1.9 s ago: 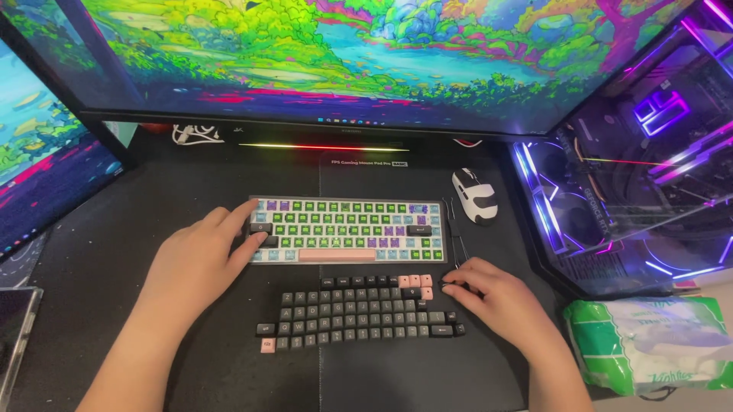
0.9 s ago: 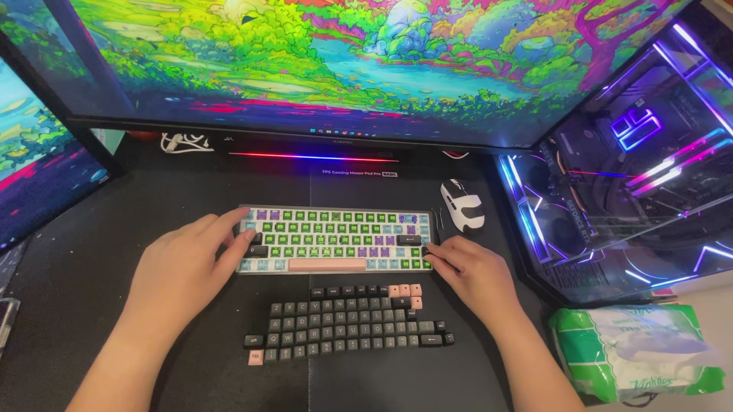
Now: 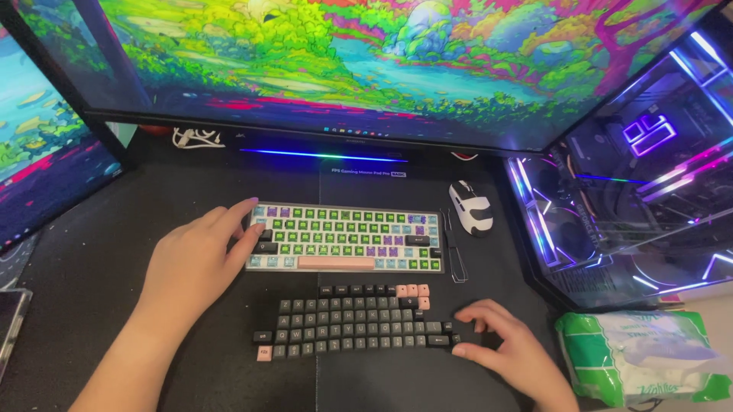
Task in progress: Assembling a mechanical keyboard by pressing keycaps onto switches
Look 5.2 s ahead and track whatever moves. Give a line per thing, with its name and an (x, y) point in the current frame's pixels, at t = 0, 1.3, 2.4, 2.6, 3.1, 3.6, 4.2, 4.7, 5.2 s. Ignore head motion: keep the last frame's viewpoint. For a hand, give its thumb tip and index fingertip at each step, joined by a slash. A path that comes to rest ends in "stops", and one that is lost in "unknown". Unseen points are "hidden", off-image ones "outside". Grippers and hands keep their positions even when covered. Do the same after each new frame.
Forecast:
small black keycap: (455, 339) (440, 213) stops
small black keycap: (447, 326) (447, 326) (447, 326) (447, 326) (450, 310) (457, 271) (436, 225) stops
right hand: (457, 350)/(456, 325) (443, 221)/(440, 208) (455, 223)/(454, 206) (457, 286)/(456, 282) (454, 317)/(454, 310) (456, 279)/(456, 274) (440, 234)/(438, 222) (443, 237)/(435, 232) (445, 273)/(445, 267)

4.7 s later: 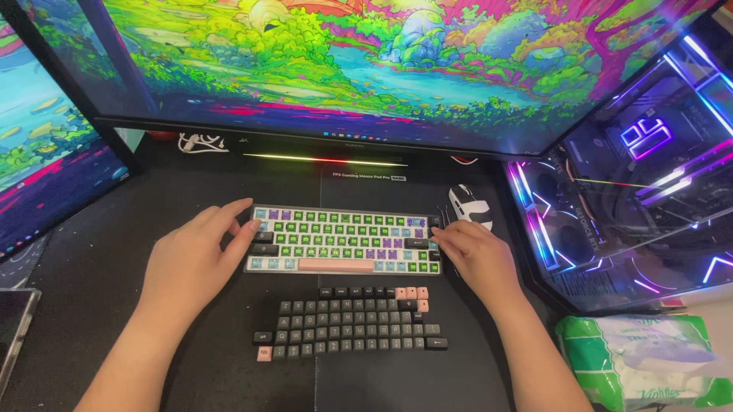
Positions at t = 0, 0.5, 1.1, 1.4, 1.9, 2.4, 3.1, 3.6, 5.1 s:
pink arrow keycap: (421, 293) (421, 293) (426, 292) (429, 293) (436, 267) stops
black Tab keycap: (263, 338) (263, 338) (263, 338) (263, 338) (263, 338) (263, 338) (263, 338) (263, 338) (264, 224)
left hand: (253, 228)/(246, 206) (250, 231)/(249, 206) (251, 232)/(249, 209) (250, 232)/(249, 213) (251, 233)/(249, 214) (250, 232)/(248, 212) (256, 253)/(265, 243) (257, 347)/(253, 323) (252, 233)/(261, 226)
right hand: (441, 243)/(434, 238) (443, 279)/(443, 272) (431, 293)/(424, 293) (433, 295)/(426, 295) (439, 274)/(433, 267) (437, 273)/(433, 270) (440, 275)/(435, 269) (454, 276)/(459, 291) (451, 273)/(452, 277)

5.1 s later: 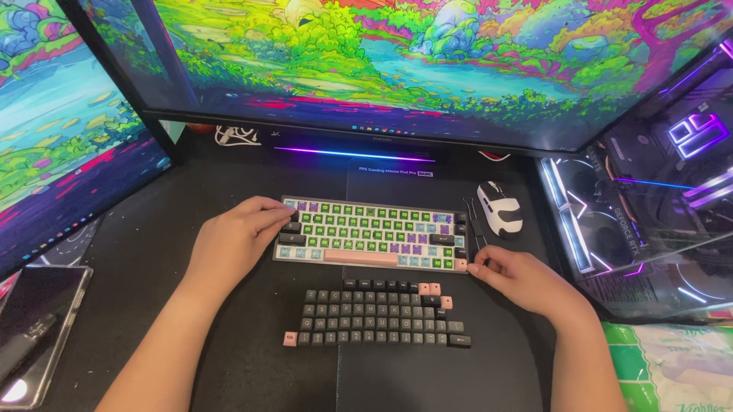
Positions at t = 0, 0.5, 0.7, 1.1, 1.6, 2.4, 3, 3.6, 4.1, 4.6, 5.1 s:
pink arrow keycap: (447, 302) (447, 302) (447, 302) (447, 302) (446, 301) (451, 253) stops
left hand: (281, 224)/(290, 217) (279, 233)/(290, 221) (280, 240)/(290, 226) (292, 303)/(280, 281) (274, 296)/(264, 299) (273, 289)/(267, 297) stops
right hand: (477, 271)/(478, 275) (477, 269)/(478, 275) (476, 270)/(478, 275) (477, 271)/(477, 274) (460, 307)/(460, 300) (461, 265)/(453, 252) (458, 261)/(453, 252) (463, 266)/(454, 254) (468, 264)/(459, 249) (482, 283)/(472, 280) (466, 325)/(471, 313)

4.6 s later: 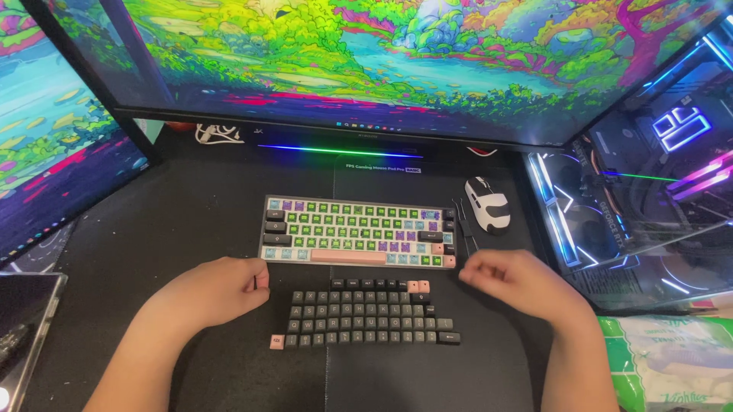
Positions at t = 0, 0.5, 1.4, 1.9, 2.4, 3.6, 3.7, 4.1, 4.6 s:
pink Esc keycap: (277, 342) (277, 342) (276, 250) (275, 202) stops
left hand: (260, 289)/(255, 300) (260, 291)/(256, 300) (268, 321)/(266, 320) (269, 208)/(277, 201) (272, 210)/(279, 202) (291, 293)/(293, 300) (291, 292)/(293, 298) (287, 278)/(290, 283) (284, 278)/(287, 282)
right hand: (472, 280)/(462, 278) (457, 323)/(462, 311) (452, 304)/(460, 307) (457, 299)/(458, 302) (455, 299)/(456, 301) (459, 296)/(458, 302) (457, 295)/(455, 294) (435, 287)/(423, 284) (439, 290)/(427, 282)

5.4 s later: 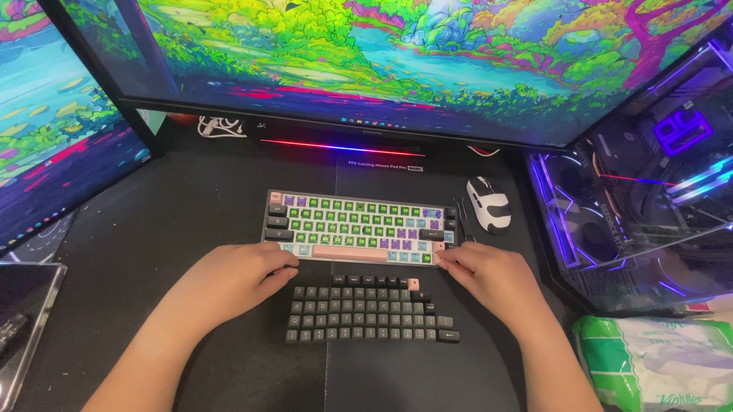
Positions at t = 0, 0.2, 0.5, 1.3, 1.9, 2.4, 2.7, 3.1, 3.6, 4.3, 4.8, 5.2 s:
wide gray keycap: (444, 322) (444, 322) (444, 322) (454, 303) (456, 246) (434, 221) stops
black Ctrl keycap: (339, 279) (339, 279) (339, 279) (339, 279) (339, 279) (339, 279) (339, 279) (339, 279) (339, 279) (338, 280) (342, 277) (268, 237)
left hand: (286, 273)/(286, 276) (286, 272)/(289, 274) (287, 272)/(292, 271) (286, 274)/(292, 272) (288, 274)/(294, 268) (290, 275)/(297, 269) (293, 276)/(295, 274) (293, 276)/(295, 274) (291, 283)/(297, 281) (322, 284)/(333, 285) (338, 278)/(343, 277) (261, 244)/(259, 239)
right hand: (450, 264)/(441, 261) (452, 268)/(438, 263) (451, 268)/(438, 265) (461, 311)/(462, 305) (463, 259)/(458, 245) (444, 230)/(436, 221) (444, 239)/(434, 222) (443, 240)/(433, 222) (484, 220)/(477, 209) (474, 229)/(468, 231) stops

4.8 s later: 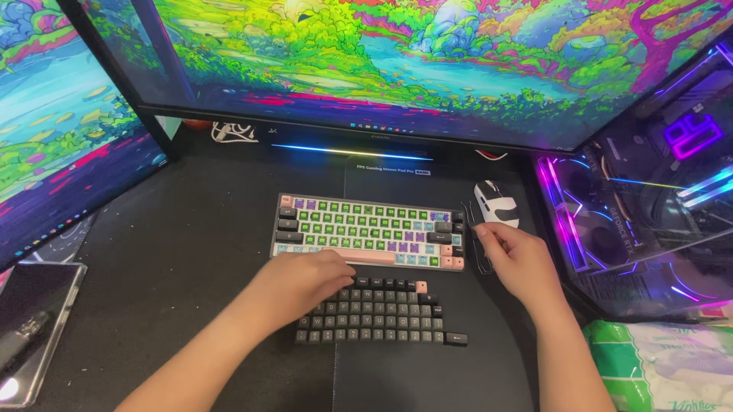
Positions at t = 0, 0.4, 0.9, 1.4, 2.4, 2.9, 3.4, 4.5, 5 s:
black Ctrl keycap: (350, 278) (278, 239) (284, 250) stops
gray letter keycap: (308, 293) (308, 293) (308, 293) (308, 293) (310, 292) (316, 248) (312, 240) stops
left hand: (346, 280)/(351, 279) (272, 245)/(270, 241) (278, 255)/(285, 254) (278, 255)/(278, 254) (303, 293)/(304, 296) (305, 256)/(316, 253) (300, 247)/(310, 245) (254, 243)/(261, 216) (254, 242)/(261, 215)
right hand: (482, 232)/(477, 233) (484, 234)/(477, 237) (485, 237)/(477, 236) (478, 240)/(472, 236) (476, 243)/(471, 239) (478, 241)/(471, 238) (478, 241)/(473, 238) (437, 291)/(430, 283) (437, 287)/(427, 280)

